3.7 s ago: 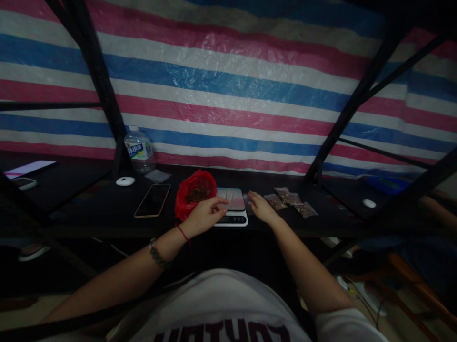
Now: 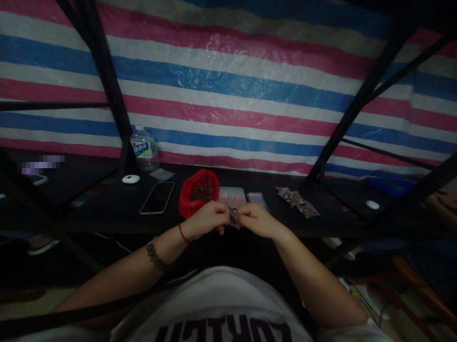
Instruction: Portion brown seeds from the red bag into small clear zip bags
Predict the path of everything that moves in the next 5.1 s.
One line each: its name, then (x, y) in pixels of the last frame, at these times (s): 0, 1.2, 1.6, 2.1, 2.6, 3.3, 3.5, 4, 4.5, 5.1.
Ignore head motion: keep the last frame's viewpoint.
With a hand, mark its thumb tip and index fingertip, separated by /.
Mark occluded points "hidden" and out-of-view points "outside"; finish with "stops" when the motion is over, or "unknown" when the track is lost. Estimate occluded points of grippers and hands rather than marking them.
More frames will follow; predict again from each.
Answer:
small clear zip bag: (233, 216) (229, 214) (198, 171) (200, 180) (206, 182) (205, 180) (203, 179) (234, 180) (240, 197) (259, 196)
left hand: (231, 221)/(227, 225) (224, 223)/(227, 214) (196, 176)/(193, 171) (198, 187)/(196, 171) (210, 177)/(214, 174) (206, 171)/(210, 170) (203, 171)/(208, 168) (224, 180)/(218, 172) (236, 202)/(233, 202) (248, 224)/(245, 227)
right hand: (238, 218)/(245, 228) (238, 220)/(231, 209) (264, 185)/(260, 184) (272, 194)/(269, 193) (272, 194)/(269, 193) (271, 195)/(268, 193) (271, 195)/(268, 194) (238, 196)/(237, 191) (245, 194)/(245, 197) (264, 190)/(263, 191)

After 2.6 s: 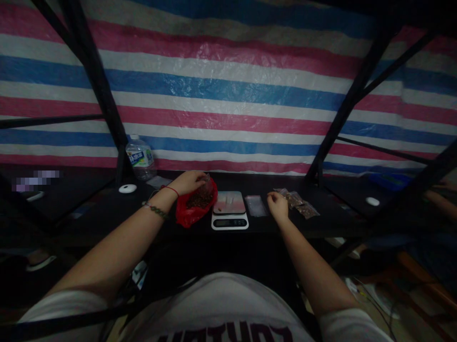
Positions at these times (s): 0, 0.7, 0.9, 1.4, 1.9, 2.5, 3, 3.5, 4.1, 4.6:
small clear zip bag: (202, 188) (200, 187) (199, 185) (229, 185) (236, 202) (257, 199) (256, 201) stops
small clear zip bag: (293, 199) (293, 199) (293, 199) (293, 199) (293, 199) (293, 199) (293, 199) (293, 199) (267, 184) (233, 197)
left hand: (206, 183)/(211, 180) (201, 177)/(206, 176) (198, 177)/(204, 174) (219, 186)/(213, 177) (232, 207)/(230, 207) (246, 229)/(243, 232) (260, 215)/(260, 215) unknown
right hand: (270, 197)/(267, 195) (270, 197)/(267, 196) (269, 197)/(266, 196) (234, 201)/(233, 195) (241, 199)/(241, 201) (262, 193)/(261, 194) (259, 203)/(260, 199) (269, 198)/(269, 194) (272, 192)/(269, 181) (245, 203)/(237, 192)

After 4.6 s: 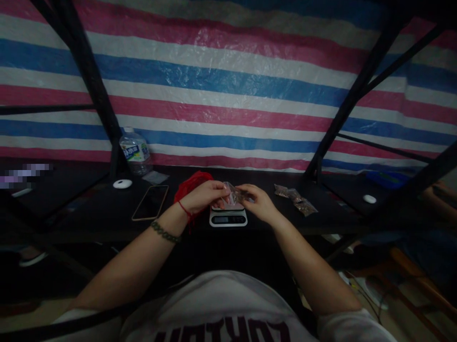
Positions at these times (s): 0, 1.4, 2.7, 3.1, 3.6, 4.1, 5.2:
small clear zip bag: (231, 195) (257, 182) (229, 218) (228, 220) (227, 220) (225, 208) (207, 182)
red plastic bag of brown seeds: (191, 189) (191, 189) (191, 189) (191, 189) (191, 189) (191, 189) (192, 198)
left hand: (232, 193)/(229, 199) (206, 188)/(206, 190) (231, 225)/(226, 229) (233, 219)/(228, 233) (226, 224)/(224, 232) (215, 211)/(213, 219) (195, 205)/(191, 210)
right hand: (244, 201)/(235, 189) (269, 178)/(269, 178) (223, 219)/(227, 222) (225, 227)/(228, 229) (228, 223)/(231, 230) (227, 211)/(228, 200) (217, 181)/(219, 176)

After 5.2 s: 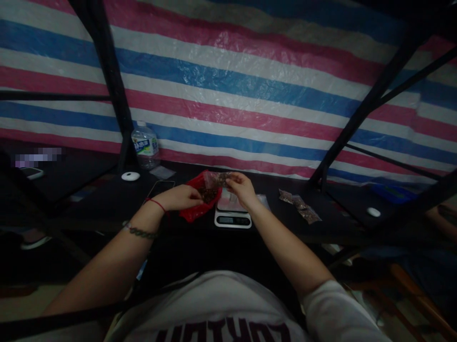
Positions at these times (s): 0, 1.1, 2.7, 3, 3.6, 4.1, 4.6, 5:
small clear zip bag: (216, 181) (201, 188) (204, 189) (202, 189) (201, 186) (200, 184) (205, 176) (219, 182)
left hand: (203, 203)/(198, 207) (200, 205)/(206, 199) (192, 219)/(195, 219) (190, 211)/(191, 215) (191, 210)/(196, 214) (192, 210)/(198, 213) (206, 187)/(204, 189) (211, 188)/(209, 191)
right hand: (226, 181)/(228, 176) (202, 195)/(198, 190) (215, 183)/(211, 186) (208, 179)/(206, 181) (207, 177)/(205, 177) (208, 175)/(206, 177) (214, 175)/(215, 175) (227, 185)/(230, 181)

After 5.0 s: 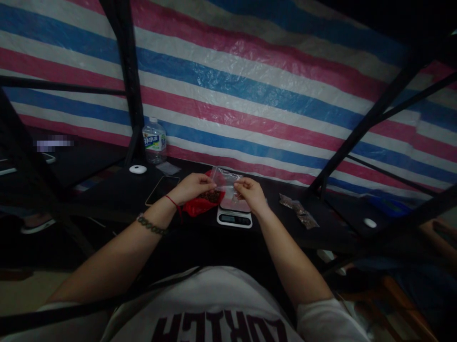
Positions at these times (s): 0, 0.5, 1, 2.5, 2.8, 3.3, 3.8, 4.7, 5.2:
small clear zip bag: (226, 181) (276, 193) hidden (278, 205) stops
small clear zip bag: (307, 219) (307, 219) (307, 219) (307, 219) (307, 219) (307, 219) (307, 219) (303, 216) (278, 190)
red plastic bag of brown seeds: (202, 198) (202, 198) (210, 192) (212, 191) (213, 192) stops
left hand: (218, 186)/(215, 189) (223, 194)/(222, 195) (212, 198)/(209, 202) (214, 192)/(213, 197) (217, 195)/(215, 200) (212, 194)/(210, 198) (211, 196)/(213, 198) (214, 193)/(217, 195) (242, 194)/(242, 186)
right hand: (233, 185)/(236, 181) (269, 189)/(272, 181) unknown

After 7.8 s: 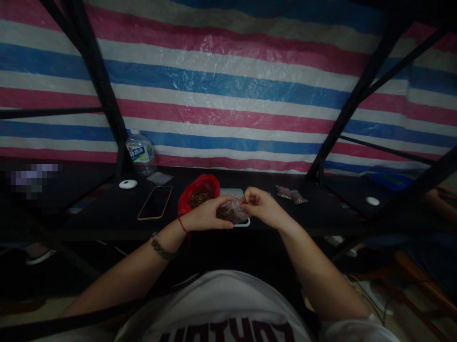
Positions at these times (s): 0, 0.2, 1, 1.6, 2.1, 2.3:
small clear zip bag: (232, 210) (228, 203) (202, 184) (202, 184) (200, 179) (204, 173)
left hand: (233, 226)/(237, 202) (228, 214)/(230, 203) (198, 183)/(200, 178) (200, 175)/(202, 176) (197, 175)/(200, 178) (199, 170)/(203, 169)
right hand: (244, 208)/(248, 205) (248, 204)/(240, 204) (247, 197)/(242, 189) (247, 201)/(242, 195) stops

